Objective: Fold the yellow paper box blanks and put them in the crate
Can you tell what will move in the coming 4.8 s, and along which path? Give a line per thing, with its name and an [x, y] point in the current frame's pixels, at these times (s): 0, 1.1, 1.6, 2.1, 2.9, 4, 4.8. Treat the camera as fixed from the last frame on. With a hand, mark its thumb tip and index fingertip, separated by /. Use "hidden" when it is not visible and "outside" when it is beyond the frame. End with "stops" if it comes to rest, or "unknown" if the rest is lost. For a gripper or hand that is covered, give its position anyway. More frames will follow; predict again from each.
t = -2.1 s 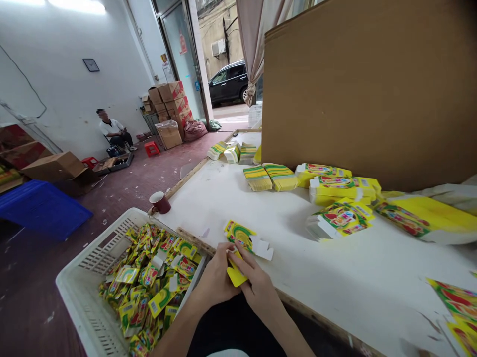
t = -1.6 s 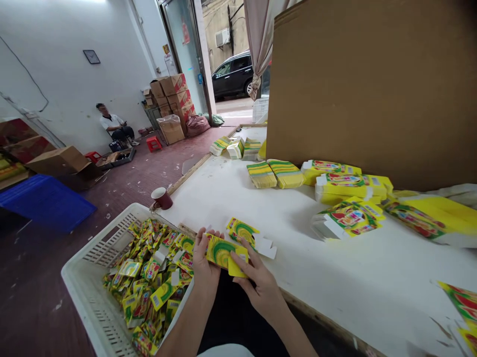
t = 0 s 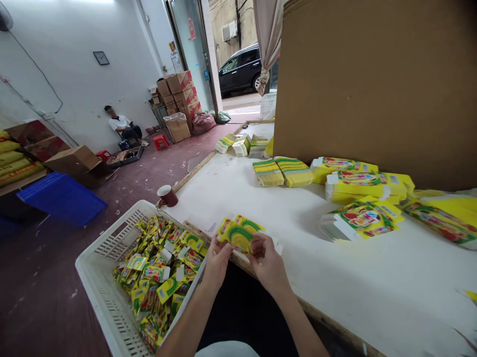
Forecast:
yellow paper box blank: [238, 237] [239, 259] [255, 274] [244, 255] [230, 256] hidden hidden
yellow paper box blank: [251, 226] [251, 226] [251, 226] [251, 226] [251, 226] [220, 246] [241, 256]
left hand: [228, 243]/[225, 232] [248, 280]/[241, 237] [261, 289]/[262, 263] [234, 243]/[220, 228] [205, 233]/[210, 235] [213, 233]/[224, 235] [250, 278]/[246, 242]
right hand: [250, 253]/[251, 237] [256, 268]/[245, 259] [258, 265]/[252, 242] [257, 262]/[257, 241] [235, 266]/[239, 244] [230, 272]/[230, 252] [255, 267]/[248, 254]

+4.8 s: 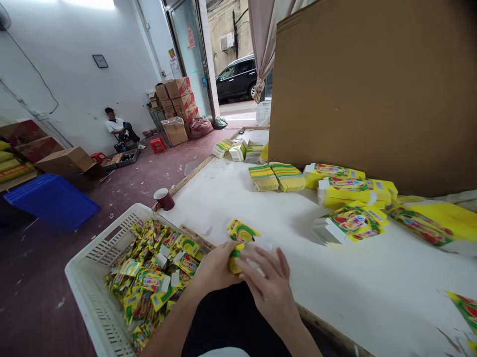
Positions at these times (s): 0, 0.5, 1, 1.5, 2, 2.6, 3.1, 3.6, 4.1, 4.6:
yellow paper box blank: [237, 259] [253, 273] [244, 270] [234, 254] [216, 260] hidden hidden hidden hidden hidden
yellow paper box blank: [244, 232] [244, 232] [244, 232] [244, 232] [244, 232] [244, 234] [219, 251] [234, 249] [237, 257] [248, 279]
left hand: [246, 281]/[243, 245] [260, 291]/[260, 254] [251, 285]/[252, 255] [214, 236]/[212, 230] [201, 239]/[201, 236] [215, 246]/[208, 232] [214, 239]/[221, 236] [219, 245]/[227, 239] [239, 279]/[229, 232] [258, 296]/[256, 255]
right hand: [251, 270]/[244, 257] [258, 258]/[247, 246] [247, 276]/[243, 251] [246, 269]/[241, 257] [236, 270]/[241, 242] [254, 251]/[251, 234] [230, 275]/[228, 248] [234, 264]/[234, 245] [252, 263]/[237, 257] [250, 262]/[240, 245]

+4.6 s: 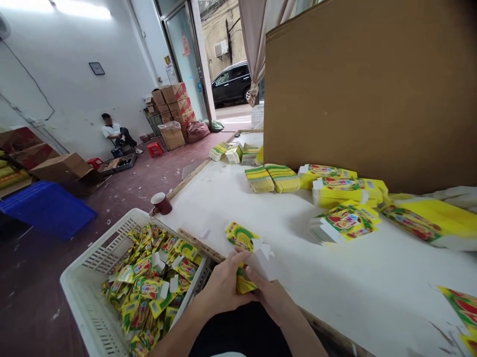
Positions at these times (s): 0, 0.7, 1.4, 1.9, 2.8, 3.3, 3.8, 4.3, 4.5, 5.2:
yellow paper box blank: [244, 280] [235, 255] [183, 246] hidden hidden hidden hidden hidden hidden hidden
yellow paper box blank: [244, 238] [244, 238] [244, 238] [240, 236] [232, 246] [230, 265] [248, 278] [242, 256] [225, 259] [232, 248]
left hand: [255, 297]/[253, 257] [235, 264]/[213, 233] [195, 243]/[187, 236] [216, 250]/[206, 234] [218, 245]/[224, 241] [243, 284]/[240, 250] [254, 296]/[256, 262] [241, 265]/[220, 235] [216, 244]/[214, 236] [211, 243]/[209, 239]
right hand: [247, 263]/[238, 247] [249, 263]/[246, 248] [234, 259]/[240, 235] [253, 254]/[251, 239] [239, 262]/[236, 253] [247, 273]/[243, 258] [252, 262]/[242, 248] [253, 263]/[248, 248] [237, 275]/[235, 253] [224, 276]/[232, 247]

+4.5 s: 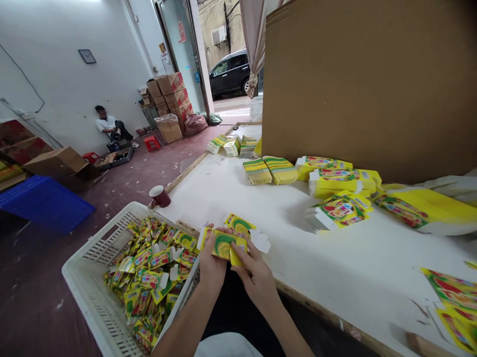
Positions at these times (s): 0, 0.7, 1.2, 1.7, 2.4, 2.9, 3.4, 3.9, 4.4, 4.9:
yellow paper box blank: [242, 227] [242, 227] [241, 231] [218, 242] [238, 242] [243, 263] [244, 266] [239, 253] [229, 254] hidden
left hand: [214, 235]/[213, 228] [209, 235]/[207, 231] [193, 238]/[180, 228] [209, 230]/[217, 231] [226, 247]/[213, 225] [248, 280]/[245, 245] [249, 279]/[247, 251] [242, 265]/[222, 233] [210, 233]/[215, 232] [182, 250]/[170, 236]
right hand: [235, 264]/[233, 244] [222, 266]/[230, 238] [249, 244]/[247, 231] [222, 268]/[225, 245] [251, 251]/[242, 243] [251, 254]/[252, 232] [249, 252]/[238, 240] [251, 261]/[247, 240] [232, 269]/[230, 256] [248, 245]/[248, 232]

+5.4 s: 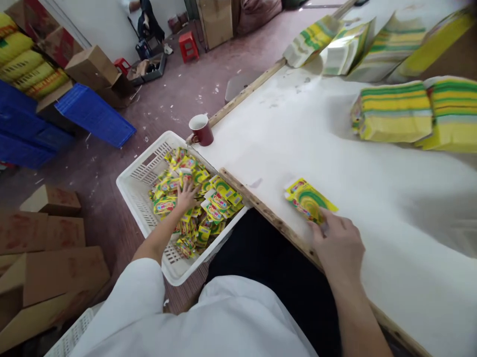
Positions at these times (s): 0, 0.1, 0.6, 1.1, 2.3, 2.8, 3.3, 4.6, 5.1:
yellow paper box blank: [310, 201] [309, 200] [315, 206] [342, 237] [338, 239] [365, 249] [371, 272] [353, 255] [287, 229]
pile of folded yellow boxes: [192, 201] [188, 197] [188, 201] [199, 210] stops
left hand: [203, 202]/[200, 185] [197, 192]/[188, 179] [198, 199]/[190, 193] [329, 232]/[330, 210] [299, 212]/[329, 214] [320, 214]/[333, 219] [341, 275]/[358, 215] [322, 217]/[325, 208] [269, 199]/[265, 193]
right hand: [313, 220]/[317, 209] [312, 220]/[317, 209] [317, 224]/[324, 210] [340, 244]/[358, 233] [317, 248]/[348, 230] [325, 250]/[334, 229] [363, 266]/[346, 254] [328, 265]/[330, 243] [294, 245]/[325, 215]

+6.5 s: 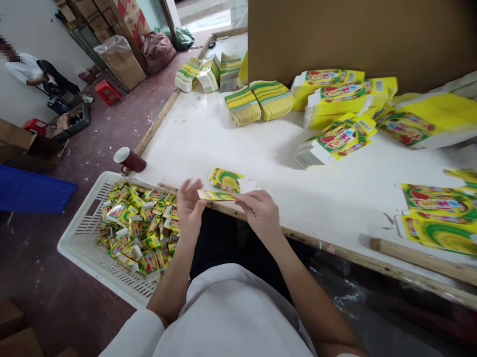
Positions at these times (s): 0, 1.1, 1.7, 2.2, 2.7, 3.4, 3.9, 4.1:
yellow paper box blank: [218, 196] [224, 197] [213, 206] hidden hidden hidden hidden hidden
yellow paper box blank: [229, 180] [229, 180] [229, 180] [226, 180] [203, 200] [225, 205] [224, 209] [225, 196]
left hand: [208, 200]/[194, 182] [229, 210]/[201, 183] [194, 194]/[199, 192] [179, 198]/[161, 187] [187, 190]/[208, 189] [233, 219]/[225, 188] [230, 220]/[226, 190] [232, 207]/[203, 178]
right hand: [238, 199]/[229, 197] [238, 199]/[238, 180] [216, 218]/[215, 206] [236, 193]/[235, 179] [210, 223]/[211, 201] [233, 209]/[241, 182] [225, 215]/[220, 193] [236, 201]/[232, 183]

